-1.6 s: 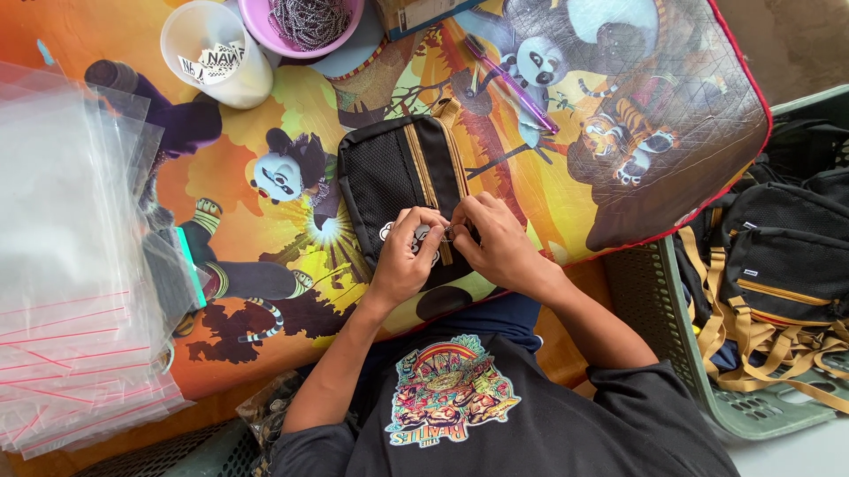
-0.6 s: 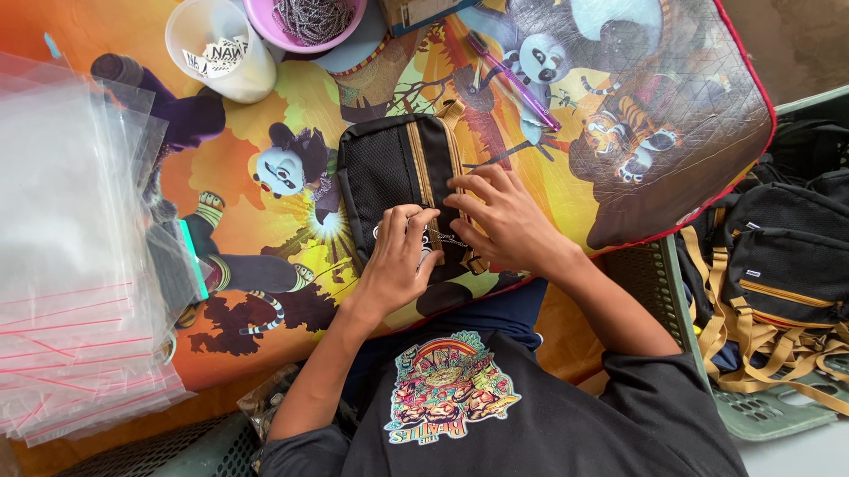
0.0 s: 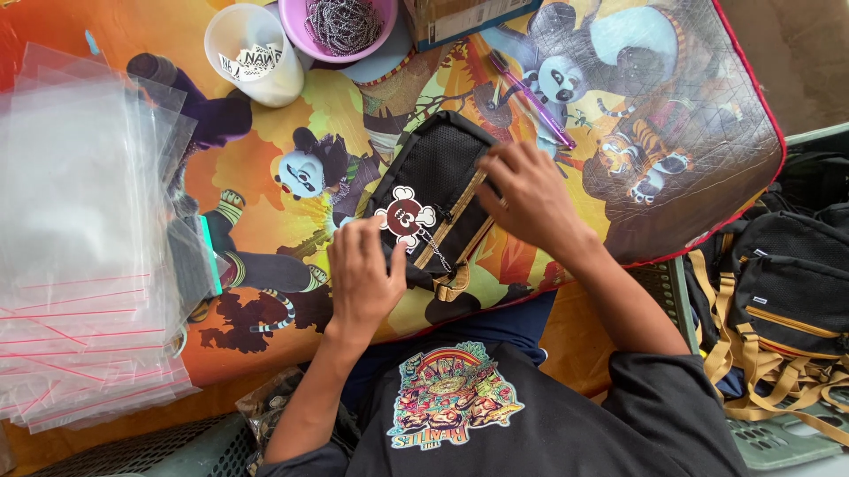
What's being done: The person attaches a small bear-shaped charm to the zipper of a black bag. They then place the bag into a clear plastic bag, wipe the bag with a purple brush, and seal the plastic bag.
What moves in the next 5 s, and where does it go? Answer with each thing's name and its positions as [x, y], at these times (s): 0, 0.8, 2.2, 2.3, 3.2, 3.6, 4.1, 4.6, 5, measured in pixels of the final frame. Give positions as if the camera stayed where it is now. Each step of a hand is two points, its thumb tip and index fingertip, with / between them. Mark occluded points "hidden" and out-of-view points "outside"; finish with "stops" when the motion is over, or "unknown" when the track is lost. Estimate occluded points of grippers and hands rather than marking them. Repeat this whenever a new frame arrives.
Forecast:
black pouch with tan zippers: [435, 199] [484, 198] [554, 153] stops
clear plastic zip bag: hidden hidden [10, 264] outside [281, 220] [335, 204] [221, 222] outside outside
left hand: [399, 243]/[386, 218] [422, 193]/[403, 157] [90, 350]/[70, 336] [79, 360]/[54, 348] [329, 314]/[314, 272] [349, 316]/[348, 266] [101, 312]/[78, 294] [119, 283]/[105, 287] [119, 284]/[101, 290]
right hand: [478, 189]/[479, 168] [558, 211]/[572, 216] [160, 306]/[152, 288] [115, 324]/[81, 301] [385, 246]/[394, 244] [414, 258]/[420, 261] [229, 165]/[263, 186] outside [28, 292]/[51, 281]

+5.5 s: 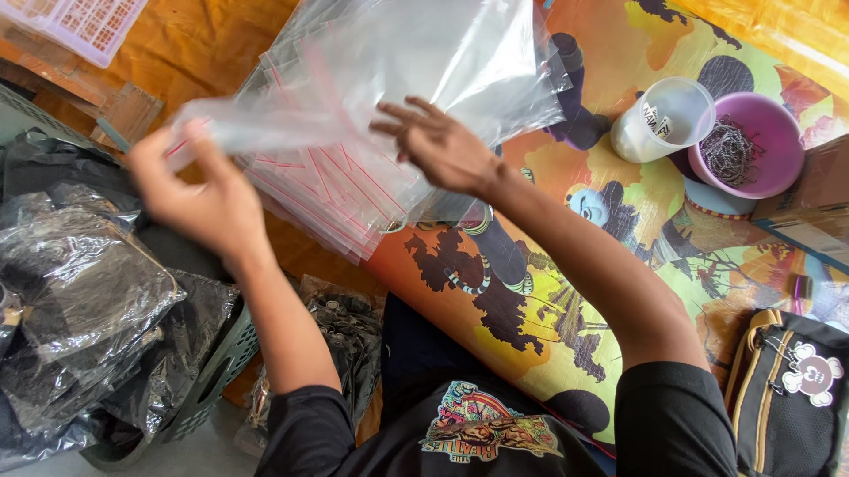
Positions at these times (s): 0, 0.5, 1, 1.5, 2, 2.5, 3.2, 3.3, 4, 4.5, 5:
black pouch with tan zippers: [796, 395] [796, 395] [796, 395] [796, 395] [796, 395] [796, 395] [843, 399] outside stops
purple toothbrush: [800, 295] [800, 295] [800, 295] [800, 295] [800, 295] [802, 349] [804, 433] [823, 420] [664, 300] [653, 339] [649, 357]
clear plastic zip bag: [265, 129] [284, 283] [627, 307] [680, 327] [741, 317] [757, 303] [749, 311] [747, 312] [721, 306] stops
left hand: [184, 125]/[185, 133] [200, 308]/[191, 313] [623, 376]/[614, 371] [668, 404]/[659, 389] [628, 357]/[638, 323] [623, 332]/[636, 303] [617, 319]/[631, 303] [616, 317]/[631, 304] [610, 283]/[641, 268] [610, 285]/[635, 273] [602, 311]/[639, 285]
right hand: [400, 130]/[401, 177] [440, 171]/[433, 177] [637, 319]/[621, 316] [665, 352]/[663, 350] outside [830, 267]/outside [755, 357]/[800, 352] [774, 340]/[823, 342] [682, 325]/[686, 318] [683, 363]/[676, 369] [681, 377]/[666, 375]

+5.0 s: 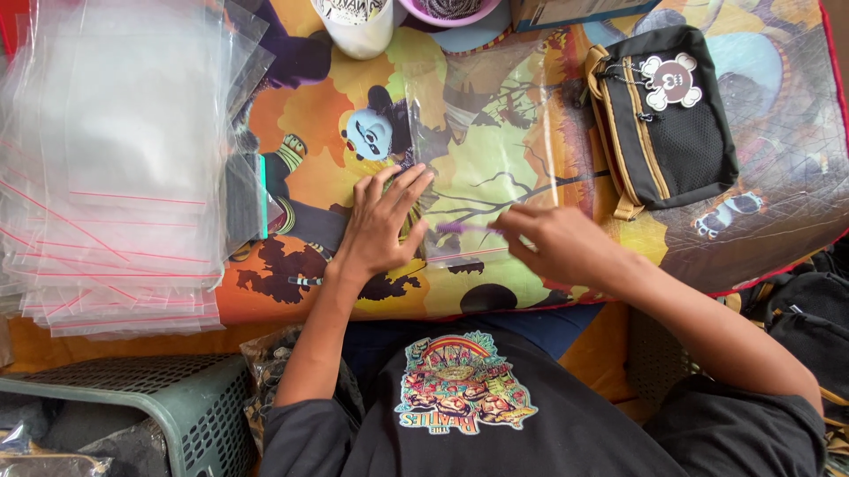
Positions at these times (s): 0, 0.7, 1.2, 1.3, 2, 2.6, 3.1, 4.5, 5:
purple toothbrush: [488, 229] [446, 195] [445, 130] [448, 205] [453, 188] [494, 153] [490, 181] [490, 265] [523, 277]
left hand: [425, 220]/[435, 175] [444, 262]/[382, 174] [442, 268]/[392, 175] [443, 266]/[386, 177] [441, 265]/[417, 187] stops
right hand: [508, 233]/[500, 239] [463, 202]/[446, 200] [456, 139]/[446, 133] [465, 202]/[448, 194] [480, 201]/[460, 191] [508, 176]/[492, 157] [509, 202]/[496, 189] [510, 288]/[493, 266] [536, 298]/[522, 281]

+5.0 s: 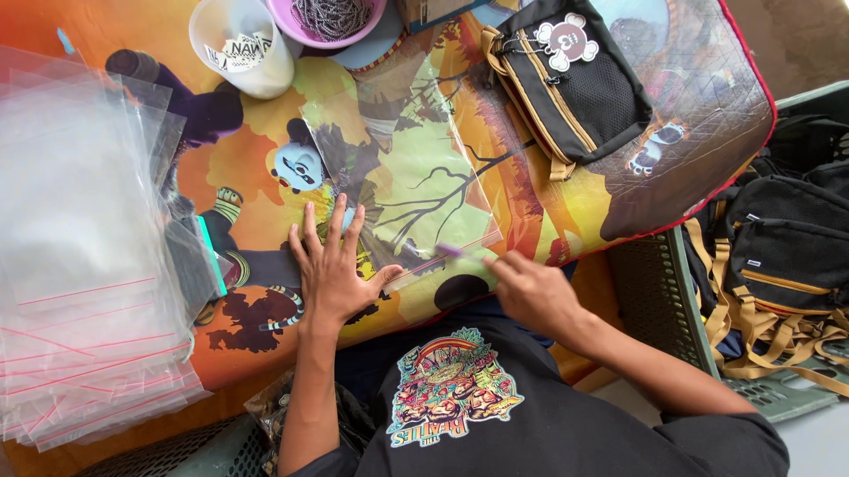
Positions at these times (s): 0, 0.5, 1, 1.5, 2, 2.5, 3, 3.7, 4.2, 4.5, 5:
purple toothbrush: [486, 262] [531, 239] [477, 236] [425, 276] [410, 218] [372, 157] [341, 110] [382, 104] [405, 76] [398, 180] [411, 181]
left hand: [405, 271]/[363, 208] [405, 271]/[365, 209] [381, 260]/[363, 209] [367, 266]/[362, 212] [368, 267]/[361, 211] [396, 272]/[336, 204] [396, 275]/[332, 205] [396, 275]/[349, 206] [391, 270]/[351, 208] stops
right hand: [502, 280]/[484, 267] [540, 258]/[530, 243] [489, 253]/[475, 244] [446, 288]/[428, 281] [432, 229]/[411, 225] [392, 168]/[370, 163] [359, 112]/[343, 115] [404, 118]/[399, 112] [422, 93]/[410, 83] [424, 193]/[397, 183] [430, 197]/[406, 184]

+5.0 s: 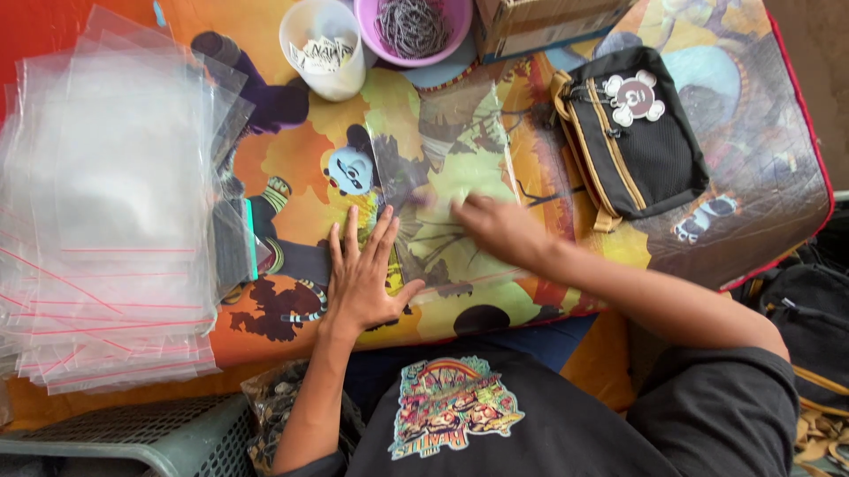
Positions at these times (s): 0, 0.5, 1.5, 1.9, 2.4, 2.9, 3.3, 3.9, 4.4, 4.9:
purple toothbrush: [458, 204] [469, 232] [545, 235] [561, 246] [540, 211] [541, 196] [523, 185] [462, 220] [448, 234] [457, 298]
clear plastic zip bag: [446, 193] [446, 193] [446, 193] [453, 194] [458, 231] [450, 197] [438, 201] [451, 188] stops
left hand: [425, 285]/[397, 218] [425, 285]/[399, 221] [426, 284]/[400, 220] [429, 289]/[416, 232] [421, 252]/[419, 262] [369, 173]/[391, 187] [425, 257]/[424, 218] [396, 227]/[401, 198] [390, 225]/[400, 199] [392, 237]/[401, 200]
right hand: [474, 223]/[452, 206] [489, 252]/[472, 240] [553, 259]/[546, 241] [572, 269]/[562, 250] [524, 230]/[529, 222] [513, 220]/[520, 232] [509, 209]/[521, 217] [477, 228]/[475, 220] [466, 242]/[449, 241] [471, 306]/[467, 302]

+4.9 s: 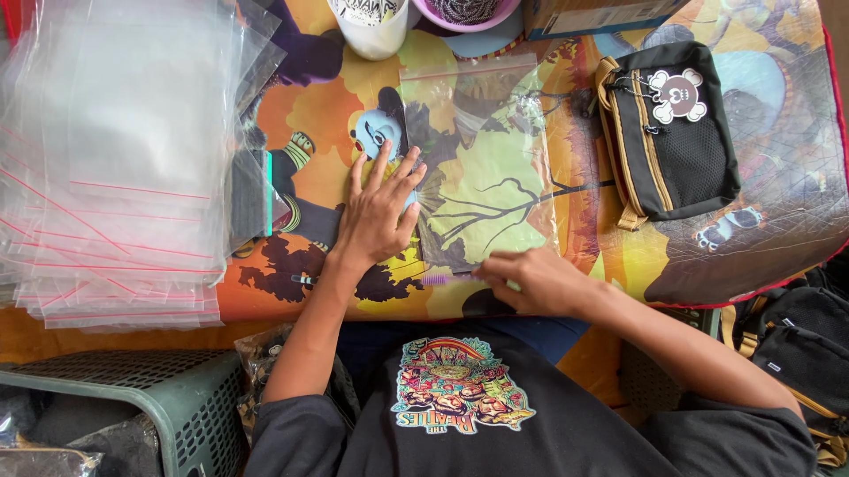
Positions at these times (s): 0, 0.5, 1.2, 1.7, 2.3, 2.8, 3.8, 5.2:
purple toothbrush: [474, 276] [462, 191] [455, 117] [466, 181] [486, 175] [481, 190] [507, 244] [554, 271]
left hand: [414, 207]/[426, 170] [432, 240]/[421, 155] [434, 240]/[425, 157] [432, 237]/[416, 154] [432, 239]/[436, 174] stops
right hand: [488, 285]/[484, 281] [480, 204]/[475, 195] [469, 127]/[466, 127] [483, 189]/[477, 185] [506, 194]/[489, 180] [502, 210]/[481, 193] [526, 267]/[510, 248] [560, 289]/[554, 274]

